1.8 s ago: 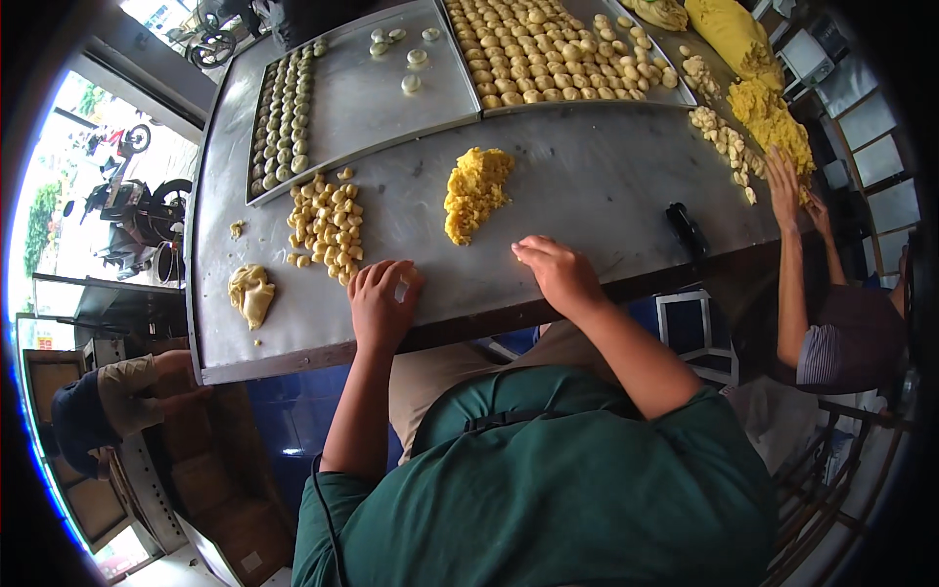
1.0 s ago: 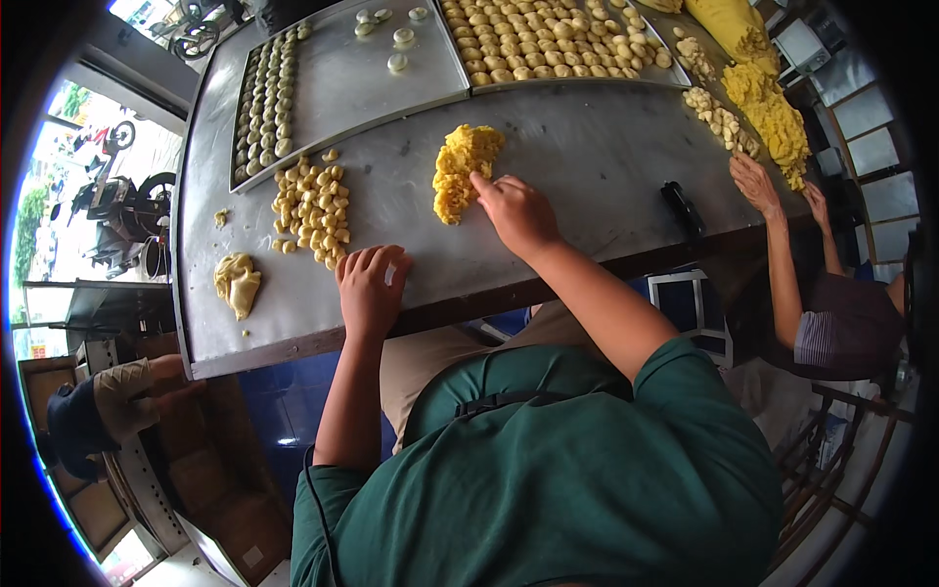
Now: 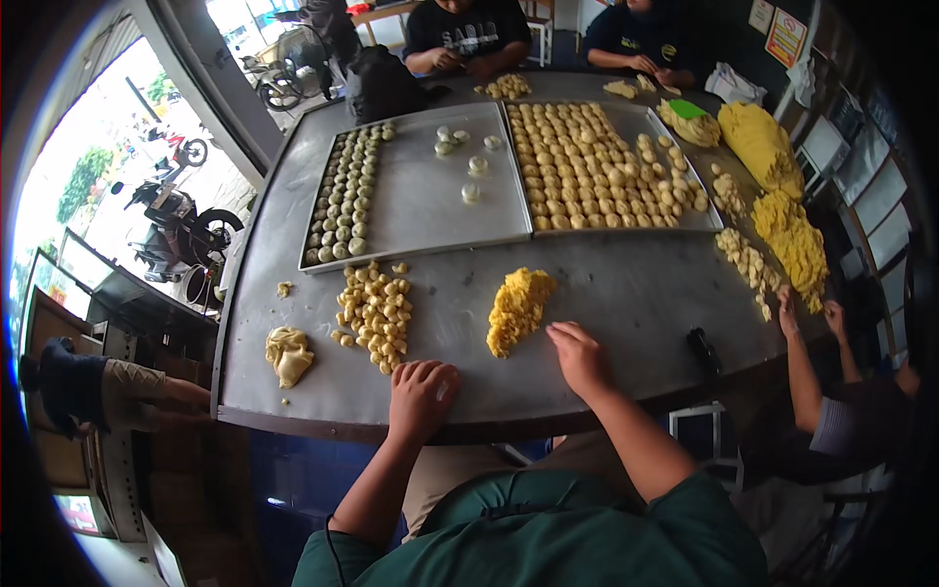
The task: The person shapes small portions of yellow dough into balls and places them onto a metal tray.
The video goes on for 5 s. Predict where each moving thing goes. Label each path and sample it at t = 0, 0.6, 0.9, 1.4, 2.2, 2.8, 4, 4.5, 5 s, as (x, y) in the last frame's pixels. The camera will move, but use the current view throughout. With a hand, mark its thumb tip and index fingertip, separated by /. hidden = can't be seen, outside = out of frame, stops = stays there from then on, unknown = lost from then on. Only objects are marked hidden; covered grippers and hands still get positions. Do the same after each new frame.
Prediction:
pale dough wrapper: hidden hidden hidden hidden hidden (438, 376) (431, 381) (500, 383) hidden
small yellow filling portion: hidden hidden hidden hidden hidden (570, 337) (562, 336) (505, 378) hidden
left hand: (454, 382)/(450, 370) (457, 380)/(453, 369) (454, 379)/(452, 367) (455, 376)/(450, 361) (459, 375)/(453, 363) (438, 386)/(435, 377) (419, 377)/(410, 373) (460, 371)/(484, 361) (505, 423)/(492, 394)
right hand: (562, 334)/(552, 322) (557, 345)/(555, 328) (532, 341)/(516, 322) (548, 369)/(542, 353) (538, 360)/(530, 345) (561, 350)/(569, 322) (558, 348)/(561, 322) (518, 393)/(520, 374) (495, 420)/(489, 409)

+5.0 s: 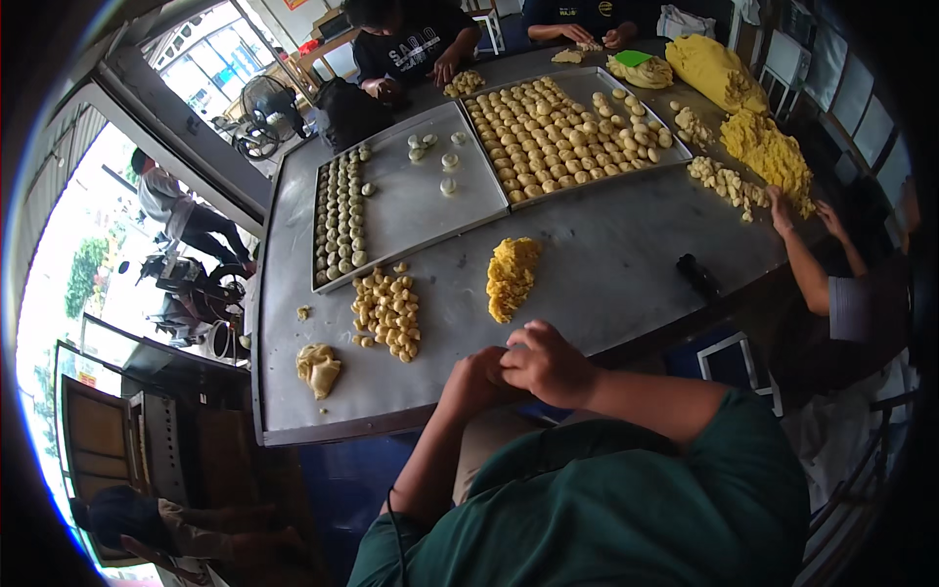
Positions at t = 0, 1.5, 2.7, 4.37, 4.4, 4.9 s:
left hand: (522, 385)/(505, 361) (521, 368)/(509, 352) (467, 336)/(433, 310) (408, 308)/(397, 310) (407, 310)/(395, 312) (458, 341)/(455, 331)
right hand: (510, 382)/(502, 372) (500, 357)/(486, 309) (518, 329)/(518, 316) (548, 303)/(546, 298) (547, 303)/(545, 298) (539, 291)/(539, 281)

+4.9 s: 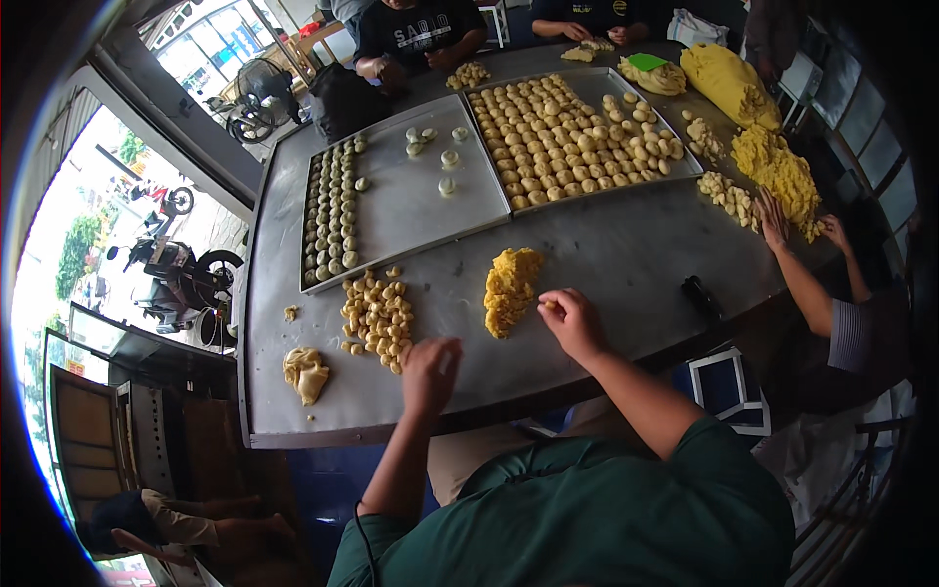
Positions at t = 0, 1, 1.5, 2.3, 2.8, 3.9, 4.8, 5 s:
left hand: (453, 351)/(450, 340) (464, 359)/(457, 349) (461, 356)/(455, 345) (461, 355)/(452, 346) (465, 358)/(460, 349) (460, 307)/(452, 314) (429, 361)/(419, 360) (435, 361)/(423, 349)
right hand: (540, 304)/(541, 293) (539, 312)/(536, 300) (542, 270)/(534, 246) (532, 299)/(521, 278) (554, 321)/(545, 309) (574, 316)/(571, 294) stops

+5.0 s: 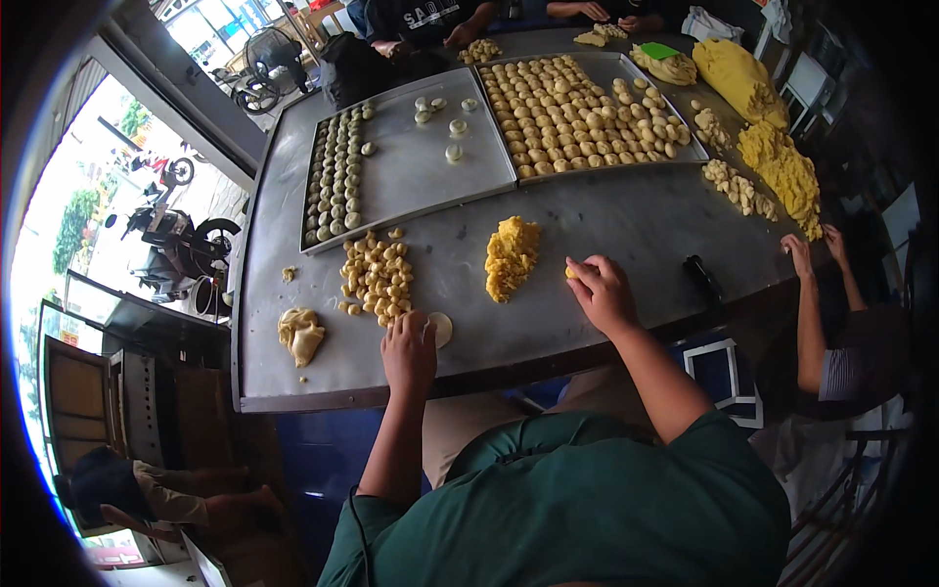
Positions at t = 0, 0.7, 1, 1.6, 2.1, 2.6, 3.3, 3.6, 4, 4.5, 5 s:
pale dough wrapper: (437, 329) (492, 311) (463, 348) (473, 331) (477, 332) (481, 332) (472, 313) (478, 327) (463, 343) (447, 360) hidden
small yellow filling portion: (571, 273) (497, 298) (468, 343) hidden hidden hidden hidden hidden hidden hidden hidden
left hand: (431, 326)/(418, 314) (473, 317)/(485, 300) (496, 375)/(481, 345) (503, 355)/(479, 328) (495, 357)/(485, 333) (500, 334)/(486, 321) (449, 300)/(427, 267) (452, 303)/(423, 284) (453, 328)/(443, 300) (452, 359)/(445, 339) (360, 307)/(349, 307)
right hand: (571, 286)/(568, 262) (506, 320)/(503, 298) (489, 366)/(477, 351) (490, 349)/(478, 340) (489, 350)/(482, 344) (483, 329)/(479, 274) (475, 319)/(468, 310) (476, 340)/(474, 317) (539, 279)/(542, 253) (541, 286)/(538, 271) (539, 275)/(538, 262)

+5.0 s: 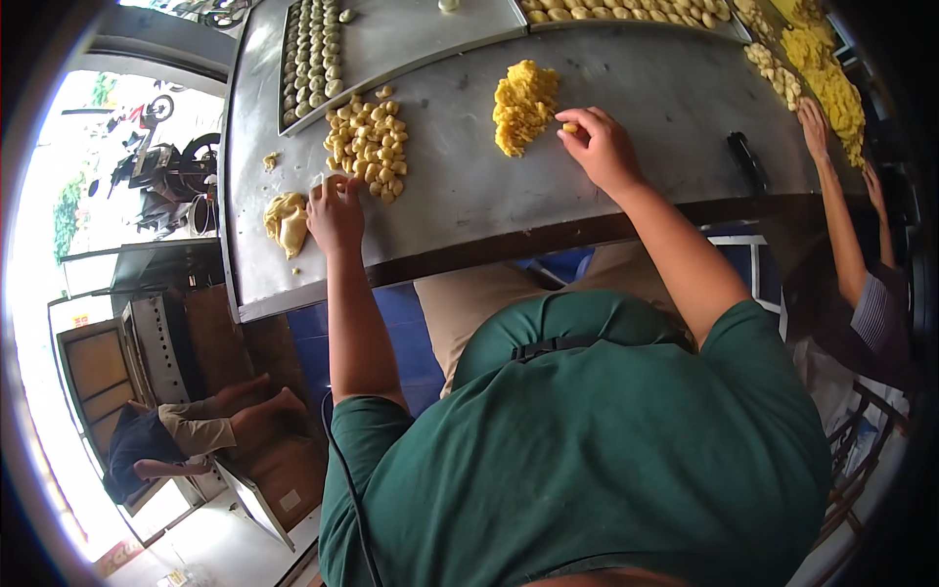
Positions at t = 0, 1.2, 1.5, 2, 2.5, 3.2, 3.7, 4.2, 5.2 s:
tiny dough scrap: (569, 128) (536, 140) hidden hidden hidden hidden hidden hidden hidden
left hand: (351, 182)/(339, 184) (463, 196)/(456, 183) (464, 195)/(457, 178) (462, 193)/(454, 178) (457, 192)/(446, 183) (448, 191)/(447, 185) (471, 121)/(459, 132) (456, 137)/(448, 149) (425, 176)/(462, 167)
right hand: (558, 131)/(556, 116) (545, 134)/(536, 120) (557, 139)/(547, 120) (541, 120)/(548, 119) (541, 129)/(537, 112) (555, 138)/(540, 118) (571, 156)/(576, 125) (552, 132)/(542, 111) (576, 162)/(576, 138)

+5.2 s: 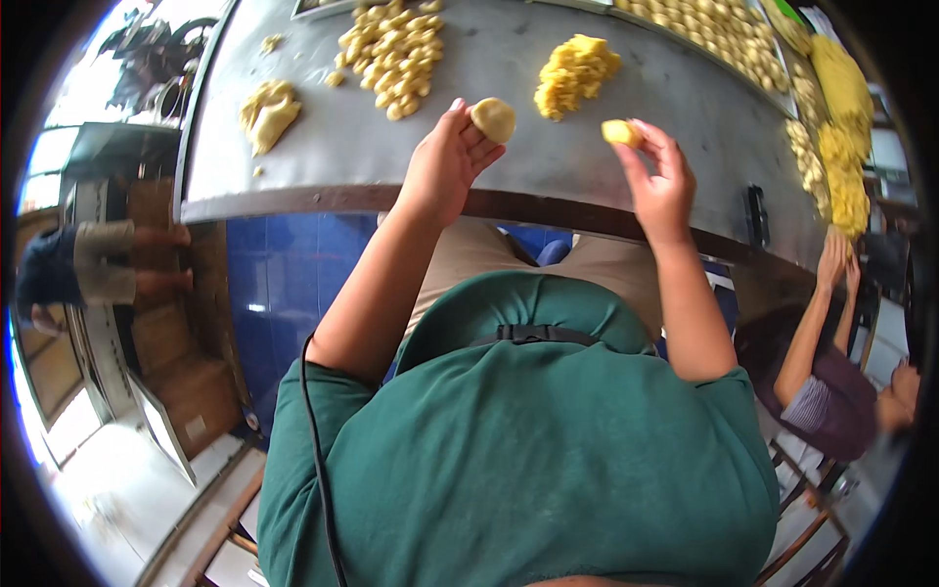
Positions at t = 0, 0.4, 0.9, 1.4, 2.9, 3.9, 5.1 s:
pale dough wrapper: (493, 119) (500, 155) (503, 155) (511, 142) hidden hidden hidden
small yellow filling portion: (621, 132) (508, 159) (508, 156) hidden hidden hidden hidden
left hand: (457, 100)/(495, 107) (525, 156)/(514, 146) (527, 174)/(523, 145) (538, 166)/(524, 137) (497, 86)/(467, 61) (469, 100)/(462, 60) (483, 111)/(487, 75)
right hand: (616, 150)/(630, 128) (531, 172)/(530, 143) (531, 170)/(519, 155) (530, 160)/(519, 149) (516, 148)/(518, 134) (596, 119)/(591, 98) (610, 131)/(607, 114)

